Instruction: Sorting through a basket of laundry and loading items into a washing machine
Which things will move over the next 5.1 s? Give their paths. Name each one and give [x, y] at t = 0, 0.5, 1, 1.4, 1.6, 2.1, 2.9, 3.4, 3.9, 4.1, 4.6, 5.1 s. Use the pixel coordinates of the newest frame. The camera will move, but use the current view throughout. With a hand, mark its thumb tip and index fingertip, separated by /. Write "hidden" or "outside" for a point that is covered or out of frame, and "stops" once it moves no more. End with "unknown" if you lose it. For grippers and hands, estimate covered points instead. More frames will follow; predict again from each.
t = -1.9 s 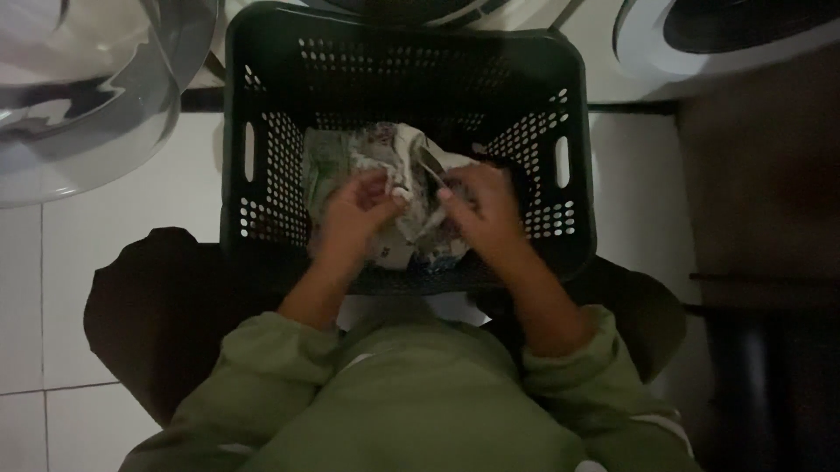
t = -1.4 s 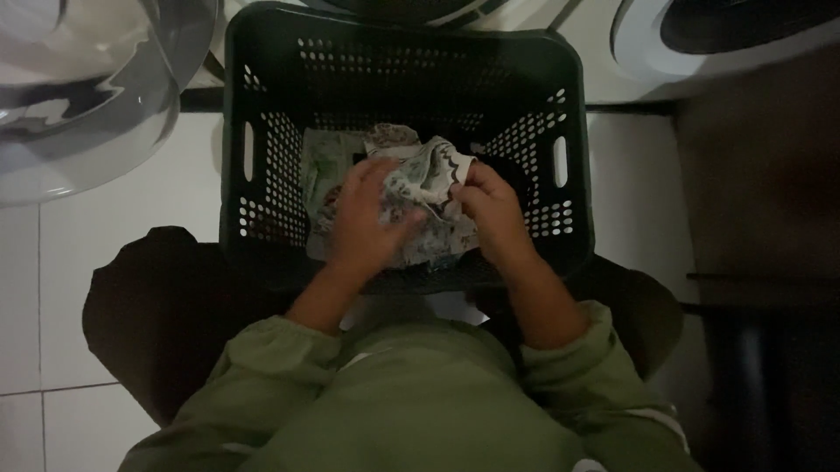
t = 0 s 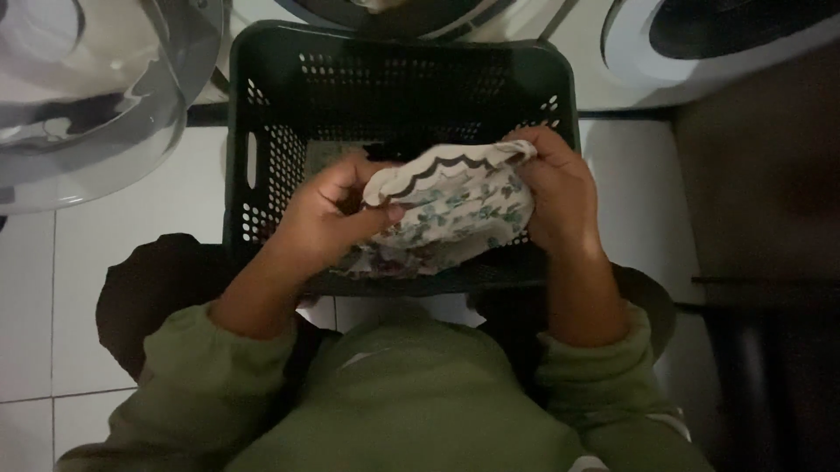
white floral cloth: [444, 207] [433, 212] [442, 198] [449, 217] [434, 209] [438, 207] [394, 225] [388, 185] [434, 199] [423, 196] [389, 163] [427, 187]
left hand: [398, 216]/[385, 198] [386, 212]/[371, 197] [327, 154]/[341, 147] [392, 234]/[392, 208] [362, 180]/[372, 185] [379, 175]/[363, 139] [423, 221]/[431, 199] [353, 151]/[353, 129] [390, 225]/[392, 206] [376, 187]/[395, 182] [296, 143]/[331, 125] [362, 162]/[381, 150]
right hand: [523, 158]/[511, 148] [510, 168]/[502, 165] [575, 148]/[578, 146] [529, 149]/[524, 150] [526, 143]/[519, 149] [506, 156]/[496, 156] [452, 185]/[447, 188] [422, 250]/[416, 248] [523, 146]/[519, 148] [481, 173]/[511, 136] [482, 180]/[478, 163] [513, 144]/[506, 138]

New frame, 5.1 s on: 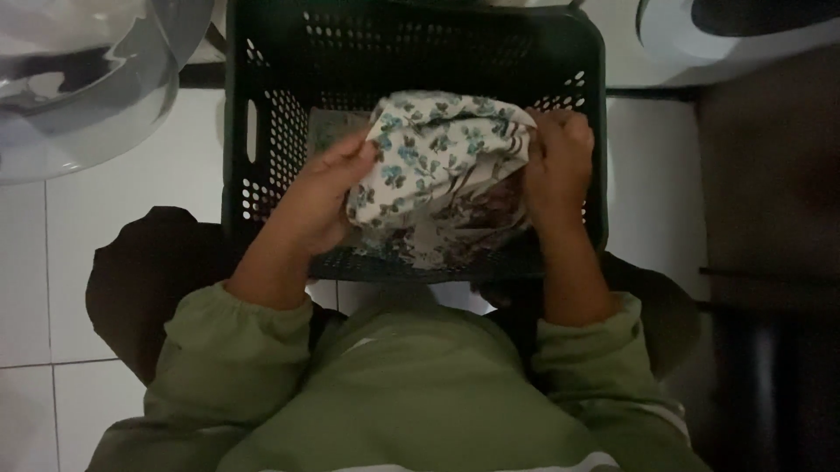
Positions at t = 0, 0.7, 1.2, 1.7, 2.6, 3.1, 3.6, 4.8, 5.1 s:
white floral cloth: [440, 170] [417, 172] [322, 145] [413, 166] [437, 176] [449, 160] [421, 185] [446, 154] [450, 163]
left hand: [371, 142]/[392, 128] [325, 127]/[366, 138] [238, 179]/[188, 110] [312, 116]/[377, 116] [340, 132]/[400, 134] [426, 168]/[446, 148] [363, 157]/[363, 138] [442, 222]/[454, 175] [430, 208]/[385, 105]
right hand: [536, 127]/[529, 119] [551, 133]/[547, 108] [445, 181]/[483, 115] [518, 143]/[524, 128] [559, 136]/[566, 109] [419, 212]/[429, 187] [470, 186]/[463, 179] [443, 185]/[462, 134] [476, 152]/[485, 125]

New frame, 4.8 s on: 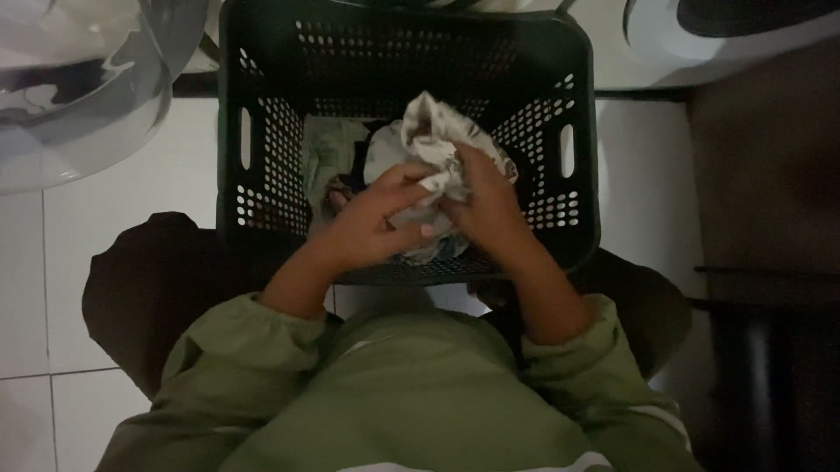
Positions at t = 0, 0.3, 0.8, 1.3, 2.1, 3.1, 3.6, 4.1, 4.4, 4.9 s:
white floral cloth: [436, 160] [440, 168] [401, 169] [446, 223] [402, 177] [419, 168] outside outside outside outside
left hand: [434, 226]/[444, 180] [422, 213]/[375, 113] [381, 188]/[354, 125] [398, 218]/[395, 131] [391, 173]/[406, 165] [421, 235]/[436, 155] [368, 167]/[353, 125] [369, 183]/[359, 159] [369, 191]/[358, 156] [345, 154]/[337, 125]
right hand: [434, 190]/[452, 139] [464, 157]/[473, 130] [515, 191]/[505, 153] [435, 228]/[427, 193] [469, 183]/[486, 135] [456, 167]/[437, 167] outside outside outside outside

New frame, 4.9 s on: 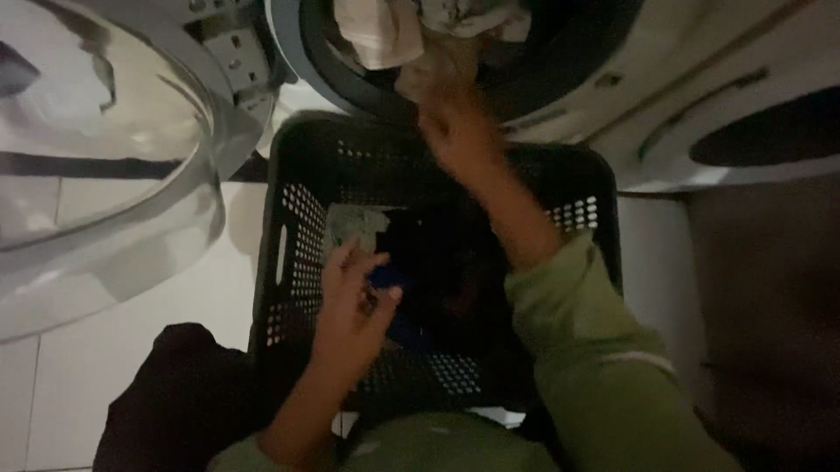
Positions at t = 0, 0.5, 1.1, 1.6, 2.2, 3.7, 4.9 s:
black and brown patterned garment: [459, 288] [464, 295] [434, 289] [462, 313] [436, 315] [434, 315] [449, 314]
left hand: [394, 293]/[386, 259] [410, 298]/[397, 265] [378, 297]/[378, 292] [410, 269]/[424, 268] [448, 337]/[458, 287] [428, 276]/[409, 254] [434, 298]/[430, 280]
right hand: [424, 116]/[424, 85] [462, 265]/[464, 249] [514, 306]/[496, 267] [521, 316]/[514, 291] [455, 287]/[447, 268] [479, 379]/[468, 342] [480, 285]/[480, 262]

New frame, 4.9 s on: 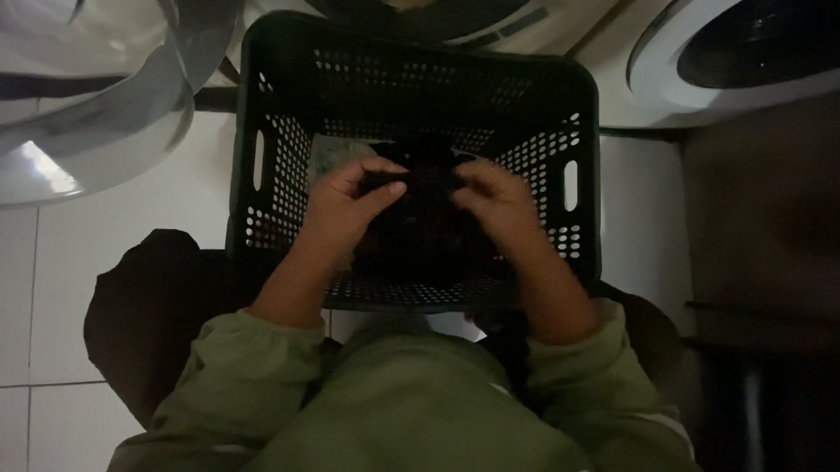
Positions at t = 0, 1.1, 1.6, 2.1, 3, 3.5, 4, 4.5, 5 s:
black and brown patterned garment: [423, 216] [425, 215] [412, 241] [437, 230] [419, 223] [388, 190] [371, 174] [402, 233] [407, 231]
left hand: [404, 187]/[400, 172] [359, 168]/[371, 151] [412, 205]/[422, 181] [431, 211]/[433, 204] [412, 188]/[409, 176] [333, 141]/[313, 99] [389, 204]/[314, 88] [412, 249]/[409, 215] [421, 261]/[417, 221]
right hand: [454, 190]/[454, 168] [535, 211]/[533, 188] [451, 202]/[457, 150] [472, 178]/[467, 167] [409, 236]/[409, 220] [453, 234]/[444, 207] [427, 288]/[421, 273] [432, 244]/[427, 239] [420, 248]/[421, 243]

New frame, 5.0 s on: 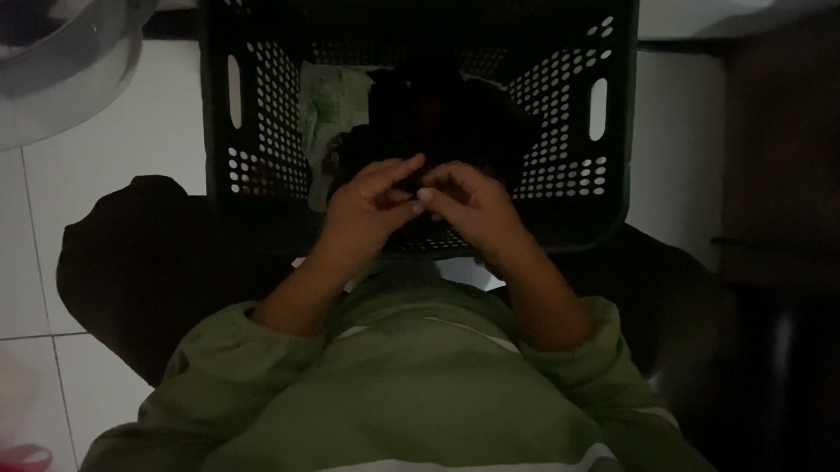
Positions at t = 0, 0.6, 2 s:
left hand: [423, 204]/[418, 158] [422, 202]/[416, 144] [412, 196]/[401, 145]

